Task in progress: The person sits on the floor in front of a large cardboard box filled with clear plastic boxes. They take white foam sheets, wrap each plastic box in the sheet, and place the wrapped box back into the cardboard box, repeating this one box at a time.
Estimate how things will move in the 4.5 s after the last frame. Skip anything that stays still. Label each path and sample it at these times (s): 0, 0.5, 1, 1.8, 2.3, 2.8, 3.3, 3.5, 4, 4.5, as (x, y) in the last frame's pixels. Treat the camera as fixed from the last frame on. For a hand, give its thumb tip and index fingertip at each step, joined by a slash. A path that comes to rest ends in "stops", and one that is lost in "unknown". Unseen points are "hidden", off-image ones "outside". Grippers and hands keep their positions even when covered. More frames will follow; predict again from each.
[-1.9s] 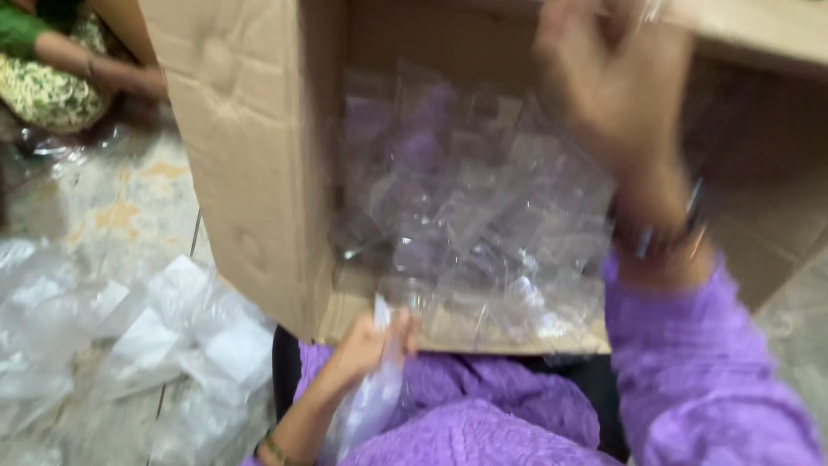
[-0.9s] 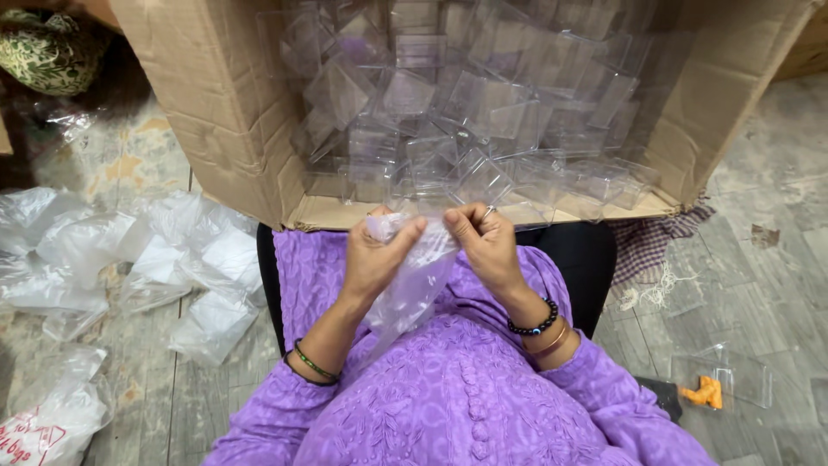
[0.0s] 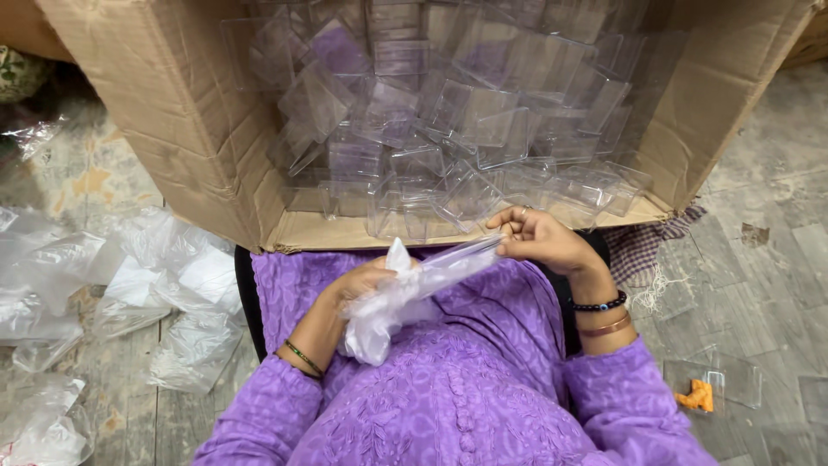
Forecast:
bunch of thin plastic bags: (382, 311) (420, 303) (349, 323) (274, 392) (219, 368) (354, 283) (362, 292) (371, 291) (351, 334) (350, 259)
clear plastic box: (404, 214) (404, 212) (341, 236) (287, 322) (168, 285) (152, 284) hidden hidden hidden hidden
thin plastic bag: (453, 263) (447, 212) (368, 243) (299, 325) (169, 290) (152, 288) hidden hidden hidden hidden
thin plastic bag: hidden hidden hidden hidden hidden hidden hidden hidden (395, 272) (420, 201)
left hand: (409, 277)/(422, 269) (441, 222)/(442, 216) (353, 250)/(364, 236) (239, 320)/(268, 311) (181, 290)/(154, 323) (340, 201)/(364, 204) (383, 225)/(378, 223) (387, 238)/(382, 231) (353, 252)/(367, 257) (398, 187)/(397, 189)
right hand: (501, 246)/(491, 228) (496, 176)/(498, 188) (430, 226)/(428, 236) (333, 232)/(336, 218) (398, 61)/(430, 31) (412, 222)/(436, 194) (416, 222)/(411, 217) (420, 221)/(421, 227) (442, 230)/(442, 241) (459, 170)/(456, 174)

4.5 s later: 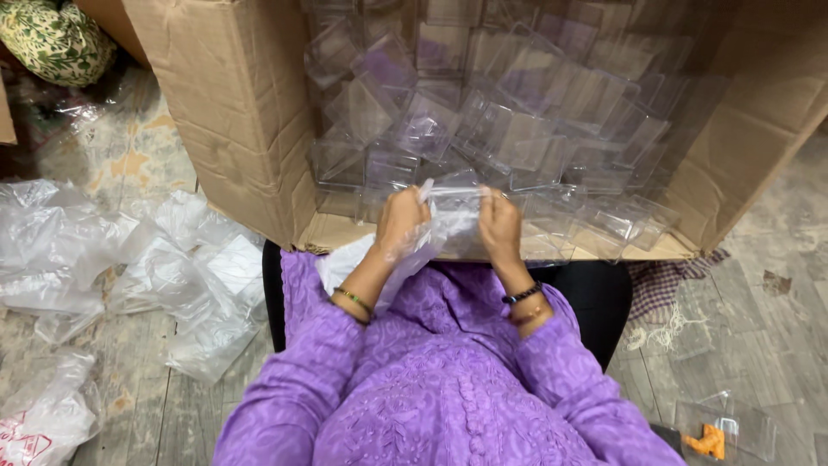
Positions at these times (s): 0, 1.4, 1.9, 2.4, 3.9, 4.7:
bunch of thin plastic bags: (369, 265) (294, 403) (206, 374) (361, 332) (377, 318) (379, 339)
clear plastic box: (450, 201) (310, 302) (212, 265) stops
thin plastic bag: (449, 217) (313, 308) (209, 271) stops
clear plastic box: hidden (461, 287) (460, 288) (375, 279) (427, 262) (432, 290)
left hand: (424, 200)/(422, 202) (260, 346)/(276, 335) (219, 281)/(178, 302) (342, 273)/(356, 239) (422, 279)/(412, 226) (408, 249)/(435, 267)
right hand: (487, 190)/(483, 193) (356, 304)/(346, 292) (483, 262)/(486, 257) (434, 235)/(456, 220) (429, 301)/(442, 241) (436, 309)/(444, 256)

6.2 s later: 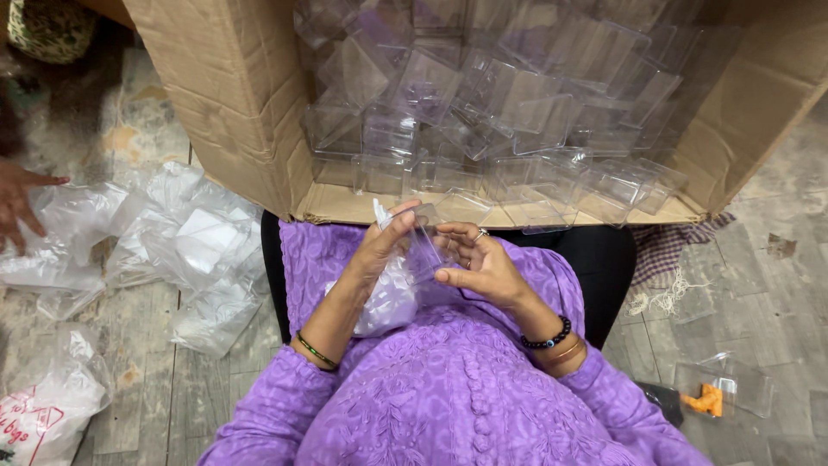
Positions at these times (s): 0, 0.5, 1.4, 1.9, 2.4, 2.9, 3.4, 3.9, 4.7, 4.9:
bunch of thin plastic bags: (382, 295) (390, 307) (379, 297) (376, 303) (379, 302) (381, 313) (395, 258) (418, 265) (407, 278) (402, 288)
clear plastic box: (430, 243) (435, 263) (431, 243) (428, 246) (417, 237) (428, 263) (457, 199) (467, 197) stops
left hand: (404, 220)/(415, 206) (411, 213)/(444, 238) (434, 275)/(419, 204) (434, 287)/(422, 209) (429, 259)/(415, 203) (412, 230)/(435, 240) (382, 179)/(409, 182) (428, 207)/(427, 203) (426, 227)/(429, 239) (432, 233)/(431, 251)
right hand: (446, 277)/(443, 230) (447, 286)/(442, 234) (441, 286)/(458, 236) (437, 295)/(450, 240) (431, 277)/(439, 221) (428, 299)/(431, 236) (449, 215)/(463, 179) (459, 203)/(456, 195) (458, 223)/(453, 220) (459, 232)/(456, 241)

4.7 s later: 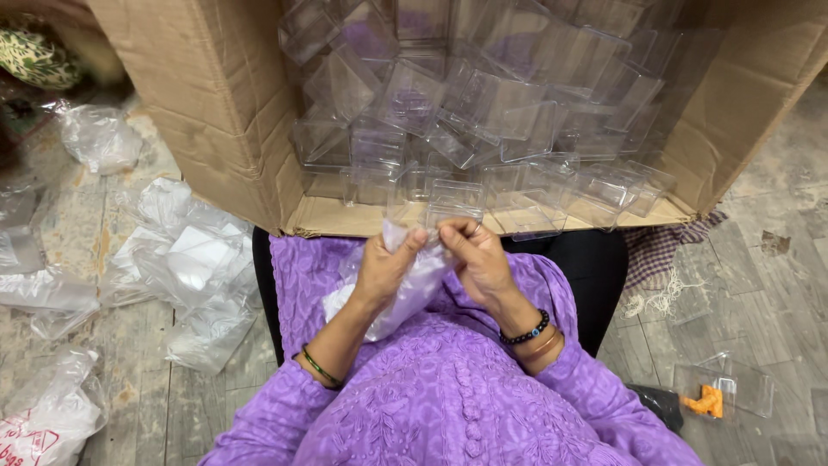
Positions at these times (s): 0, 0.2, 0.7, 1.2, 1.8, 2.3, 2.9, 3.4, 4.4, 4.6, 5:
bunch of thin plastic bags: (401, 287) (397, 298) (386, 310) (397, 306) (377, 220) (402, 278) (308, 364) (296, 403) (233, 298) (215, 325) (352, 307)
clear plastic box: (455, 205) (455, 205) (455, 205) (455, 205) (455, 205) (412, 223) (288, 307) (303, 327) (175, 217) (148, 218) (148, 218)
thin plastic bag: hidden hidden hidden (426, 267) (457, 199) (416, 226) (293, 316) (297, 337) (176, 222) (148, 224) (148, 224)
clear plastic box: hidden hidden hidden hidden hidden hidden (385, 150) (385, 150) (388, 144) (390, 149) (464, 204)
left hand: (418, 237)/(422, 249) (425, 242)/(425, 260) (404, 240)/(409, 268) (405, 238)/(426, 252) (430, 176)/(431, 175) (387, 205)/(392, 213) (271, 288)/(275, 275) (307, 329)/(328, 319) (197, 223)/(166, 258) (185, 250)/(166, 260) (343, 206)/(354, 206)
right hand: (450, 231)/(445, 228) (452, 240)/(449, 250) (481, 234)/(467, 244) (443, 257)/(443, 263) (490, 184)/(497, 193) (455, 211)/(455, 210) (325, 272)/(331, 280) (319, 270)/(330, 273) (393, 168)/(393, 137) (393, 172)/(396, 135) (465, 233)/(474, 196)

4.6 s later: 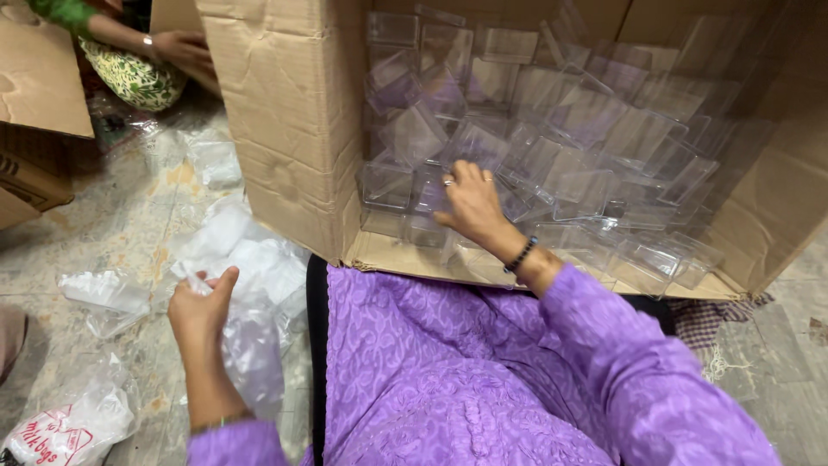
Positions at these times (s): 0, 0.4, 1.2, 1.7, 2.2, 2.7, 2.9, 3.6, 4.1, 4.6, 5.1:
bunch of thin plastic bags: (248, 343) (388, 342) (431, 330) (438, 339) (423, 337) (376, 359) (335, 384) (303, 399) (273, 344) (338, 328) (419, 292)
clear plastic box: (440, 194) (507, 255) (502, 250) (502, 250) (502, 250) (406, 270) (340, 287) (303, 289) (247, 241) (267, 262) hidden
thin plastic bag: hidden hidden hidden hidden (478, 277) (409, 278) (332, 289) (296, 289) (246, 244) (265, 265) hidden
clear plastic box: hidden hidden hidden hidden hidden hidden (435, 207) (435, 207) (430, 213) (503, 249) (499, 247)
left hand: (235, 267)/(213, 274) (393, 243)/(401, 244) (457, 271)/(440, 280) (469, 270)/(460, 295) (445, 268)/(452, 257) (381, 273)/(391, 256) (314, 291)/(321, 276) (283, 299)/(291, 299) (245, 257)/(245, 275) (322, 253)/(347, 256) (444, 232)/(459, 219)
right hand: (439, 216)/(447, 182) (504, 283)/(518, 248) (492, 269)/(486, 264) (501, 275)/(496, 281) (532, 276)/(530, 274) (473, 266)/(470, 272) (390, 273)/(391, 286) (387, 247)/(388, 239) (437, 240)/(430, 193) (508, 276)/(522, 236) (462, 284)/(471, 249)

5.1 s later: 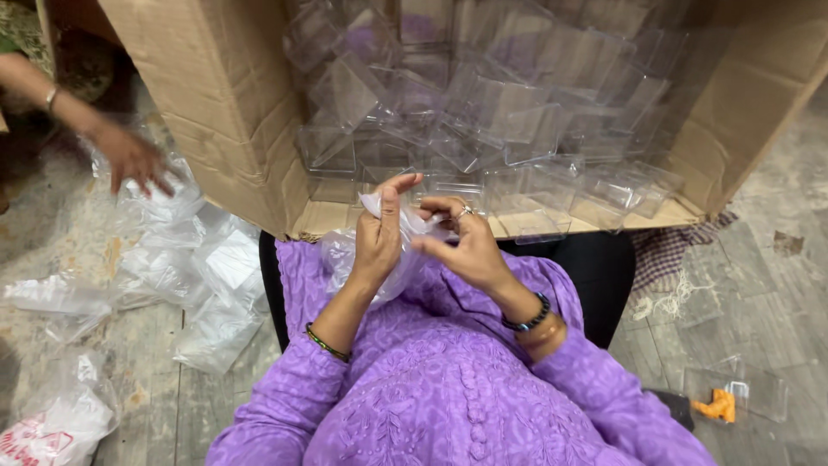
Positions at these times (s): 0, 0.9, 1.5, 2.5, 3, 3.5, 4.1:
bunch of thin plastic bags: (375, 259) (410, 289) (406, 295) (354, 311) (288, 405) (243, 375) (265, 289)
clear plastic box: (453, 201) (453, 201) (453, 201) (342, 201) (336, 321) (190, 279) (180, 258)
thin plastic bag: hidden hidden (456, 245) (342, 205) (334, 328) (191, 287) (181, 265)
clear plastic box: hidden hidden hidden hidden hidden (449, 216) (469, 205)
left hand: (392, 193)/(409, 178) (427, 235)/(425, 253) (426, 226)/(428, 218) (339, 241)/(340, 216) (312, 307)/(320, 313) (191, 297)/(202, 313) (293, 225)/(293, 209)
right hand: (422, 245)/(429, 208) (456, 227)/(454, 234) (488, 223)/(495, 231) (420, 215)/(414, 229) (343, 271)/(355, 274) (387, 236)/(391, 228) (494, 194)/(495, 179)

